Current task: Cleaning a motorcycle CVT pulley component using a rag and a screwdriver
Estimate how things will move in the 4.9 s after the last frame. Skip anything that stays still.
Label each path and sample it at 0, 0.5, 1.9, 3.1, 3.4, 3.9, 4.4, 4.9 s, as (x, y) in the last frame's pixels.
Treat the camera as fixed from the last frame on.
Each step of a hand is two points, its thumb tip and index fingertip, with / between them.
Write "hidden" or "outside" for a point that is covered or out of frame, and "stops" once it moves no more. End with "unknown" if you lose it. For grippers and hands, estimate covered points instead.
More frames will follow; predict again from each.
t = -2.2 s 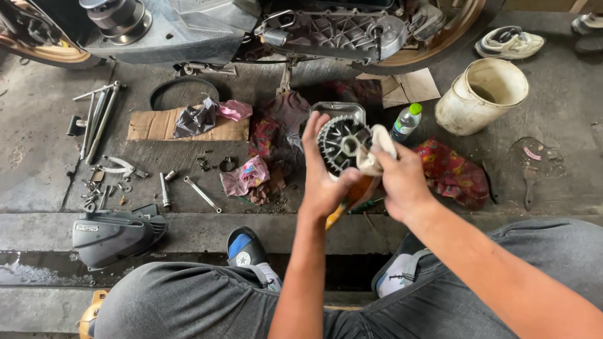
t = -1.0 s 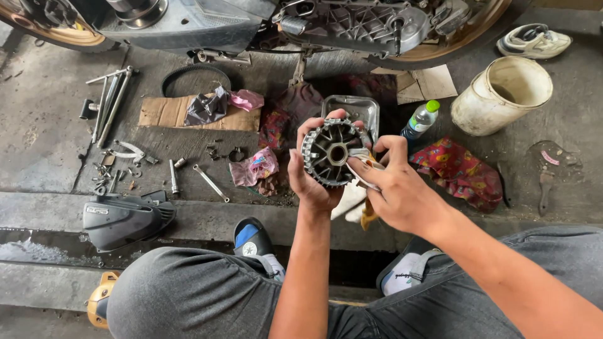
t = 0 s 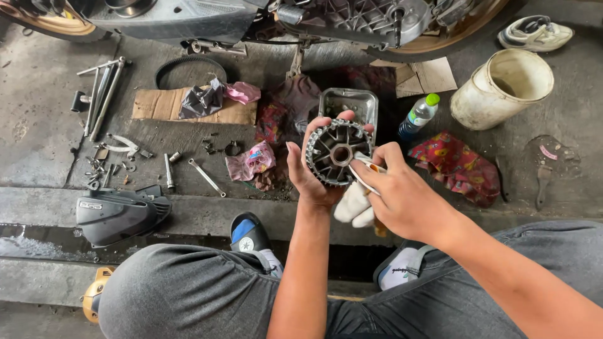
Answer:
finned metal CVT pulley: (339, 153) (335, 154) (339, 150) (374, 156) (366, 154) (370, 154) (353, 144) (346, 143)
orange and white rag: (360, 200) (379, 188) (364, 173) (456, 156) (450, 155) (443, 162) (387, 196) (378, 180)
left hand: (289, 145)/(328, 121) (298, 127)/(329, 118) (288, 168)/(319, 116) (302, 149)/(364, 112) (298, 152)/(357, 114) (297, 159)/(361, 116) (334, 186)/(353, 123) (336, 179)/(354, 120)
right hand: (374, 193)/(351, 165) (406, 177)/(386, 175) (365, 193)/(345, 167) (494, 146)/(468, 136) (491, 149)/(465, 133) (480, 163)/(447, 148) (407, 197)/(371, 173) (401, 182)/(390, 176)

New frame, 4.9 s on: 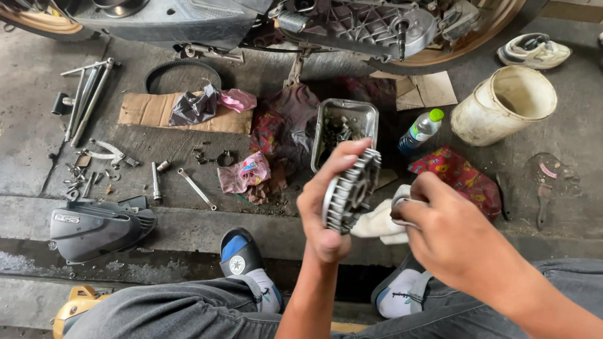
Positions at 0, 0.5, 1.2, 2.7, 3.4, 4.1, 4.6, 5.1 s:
finned metal CVT pulley: (351, 191) (347, 185) (336, 184) (335, 179) (350, 187) (376, 161) (355, 164) (380, 191)
orange and white rag: (384, 219) (373, 234) (425, 226) (425, 227) (374, 219) (399, 174) (394, 210) (438, 171)
left hand: (339, 241)/(361, 160) (295, 220)/(351, 139) (284, 237)/(337, 149) (269, 227)/(322, 139) (346, 239)/(356, 161) (385, 176)/(367, 147) (356, 167)/(344, 157) (375, 192)/(378, 178)
right hand: (411, 223)/(398, 215) (384, 240)/(359, 209) (428, 208)/(416, 194) (470, 209)/(452, 198) (365, 207)/(355, 173) (401, 174)/(407, 129) (412, 163)/(428, 138) (442, 155)/(441, 140)

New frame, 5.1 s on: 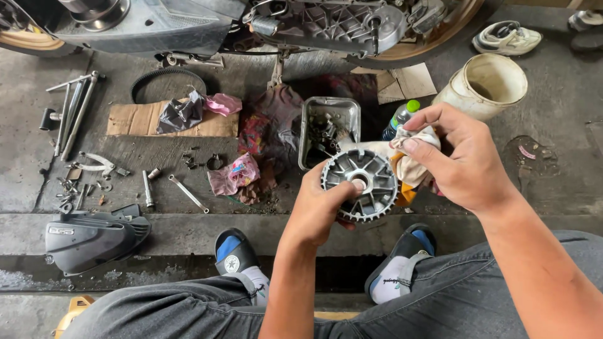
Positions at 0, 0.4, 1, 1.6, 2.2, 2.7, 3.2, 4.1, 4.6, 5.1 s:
finned metal CVT pulley: (359, 185) (345, 181) (307, 161) (296, 159) (311, 164) (327, 161) (323, 165) (324, 171) (342, 187) (388, 202)
orange and white rag: (410, 162) (389, 174) (337, 172) (325, 166) (331, 190) (336, 201) (337, 195) (370, 171) (369, 135) (370, 152)
green-handled screwdriver: (372, 196) (372, 196) (372, 196) (406, 151) (430, 152) (439, 139) (428, 155) (480, 155) (409, 190) (434, 201)
left hand: (353, 186)/(357, 173) (332, 183)/(347, 147) (305, 154)/(315, 167) (283, 144)/(292, 160) (294, 164)/(308, 163) (312, 159)/(325, 161) (312, 156)/(318, 161) (309, 174)/(321, 158) (342, 186)/(340, 177) (383, 207)/(380, 195)
right hand: (412, 146)/(411, 132) (398, 154)/(390, 144) (367, 187)/(370, 196) (398, 145)/(396, 151) (407, 161)/(398, 157) (349, 206)/(387, 146) (369, 162)/(381, 179) (405, 146)/(409, 165) (387, 125)/(370, 118) (365, 141)/(374, 156)

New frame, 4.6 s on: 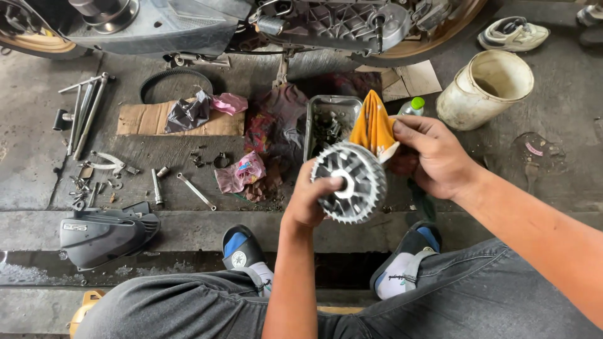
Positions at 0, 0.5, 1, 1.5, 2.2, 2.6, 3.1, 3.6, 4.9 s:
finned metal CVT pulley: (348, 182) (394, 197) (316, 151) (323, 158) (334, 158) (328, 160) (307, 149) (320, 155) (315, 152)
orange and white rag: (374, 132) (376, 149) (400, 157) (368, 159) (360, 179) (373, 182) (363, 177) (347, 183) (347, 190)
green-handled screwdriver: (413, 184) (439, 195) (438, 173) (461, 147) (443, 162) (449, 161) (455, 165) (432, 176) (443, 185)
left hand: (348, 181)/(346, 173) (388, 202)/(386, 190) (289, 153)/(314, 130) (308, 155)/(318, 119) (328, 154)/(327, 123) (319, 155)/(326, 120) (292, 149)/(298, 111) (318, 149)/(311, 121) (314, 166)/(304, 120)
right hand: (392, 122)/(375, 115) (370, 138)/(379, 152) (416, 111)/(418, 137) (381, 148)/(392, 154) (378, 159)/(370, 154) (367, 170)/(364, 177) (370, 165)/(365, 157) (359, 172)/(355, 166) (372, 167)/(355, 157)

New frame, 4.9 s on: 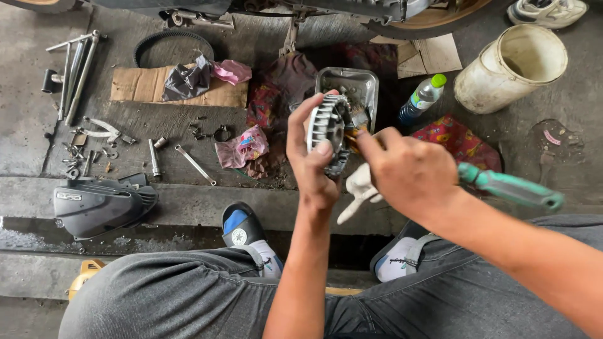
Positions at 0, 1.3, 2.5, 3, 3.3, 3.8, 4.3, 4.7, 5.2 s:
finned metal CVT pulley: (328, 133) (322, 138) (325, 131) (304, 139) (336, 144) (336, 141) (343, 134) (333, 135) (359, 173)
orange and white rag: (359, 174) (368, 192) (378, 158) (387, 185) (359, 199) (374, 197) (358, 180) (367, 177) (384, 163)
green-handled screwdriver: (464, 173) (474, 163) (448, 184) (486, 173) (466, 188) (458, 194) (457, 169) (457, 163) (491, 142)
left hand: (327, 147)/(317, 96) (304, 152)/(304, 101) (318, 131)/(314, 98) (273, 156)/(283, 89) (304, 165)/(331, 101) (321, 159)/(327, 101) (342, 136)/(343, 99) (328, 125)/(333, 98) (342, 173)/(383, 147)
right hand: (388, 151)/(369, 140) (383, 162)/(376, 153) (365, 163)/(360, 161) (392, 170)/(386, 163) (374, 184)/(367, 176) (367, 182)/(357, 184) (374, 170)/(368, 171) (382, 165)/(376, 163) (406, 119)/(392, 119)

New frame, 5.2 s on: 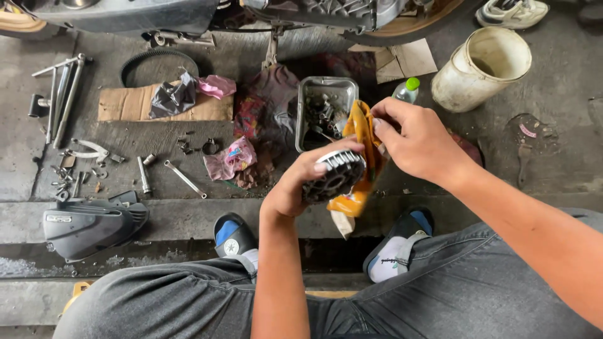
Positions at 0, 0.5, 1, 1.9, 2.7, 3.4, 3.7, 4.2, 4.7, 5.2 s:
finned metal CVT pulley: (335, 175) (316, 148) (340, 162) (322, 172) (343, 167) (330, 148) (341, 136) (345, 141) (335, 145) (334, 152)
orange and white rag: (362, 165) (353, 159) (370, 147) (349, 183) (394, 154) (356, 167) (362, 180) (371, 206) (354, 167) (359, 208)
green-handled screwdriver: (458, 139) (492, 113) (477, 114) (451, 114) (403, 192) (442, 163) (453, 161) (461, 170) (434, 164) (450, 171)
left hand: (319, 177)/(358, 149) (309, 156)/(323, 134) (336, 165)/(357, 145) (307, 176)/(342, 142) (320, 157)/(362, 132) (298, 132)/(332, 107) (342, 139)/(338, 111) (342, 145)/(346, 110) (326, 139)/(331, 115) (326, 158)/(340, 121)
right hand: (378, 121)/(366, 122) (402, 146)/(390, 147) (391, 105)/(370, 85) (374, 179)/(384, 162) (423, 73)/(362, 122) (350, 142)/(350, 141) (353, 144)/(368, 138) (361, 155)/(365, 147) (360, 145)/(349, 137) (351, 157)/(351, 158)

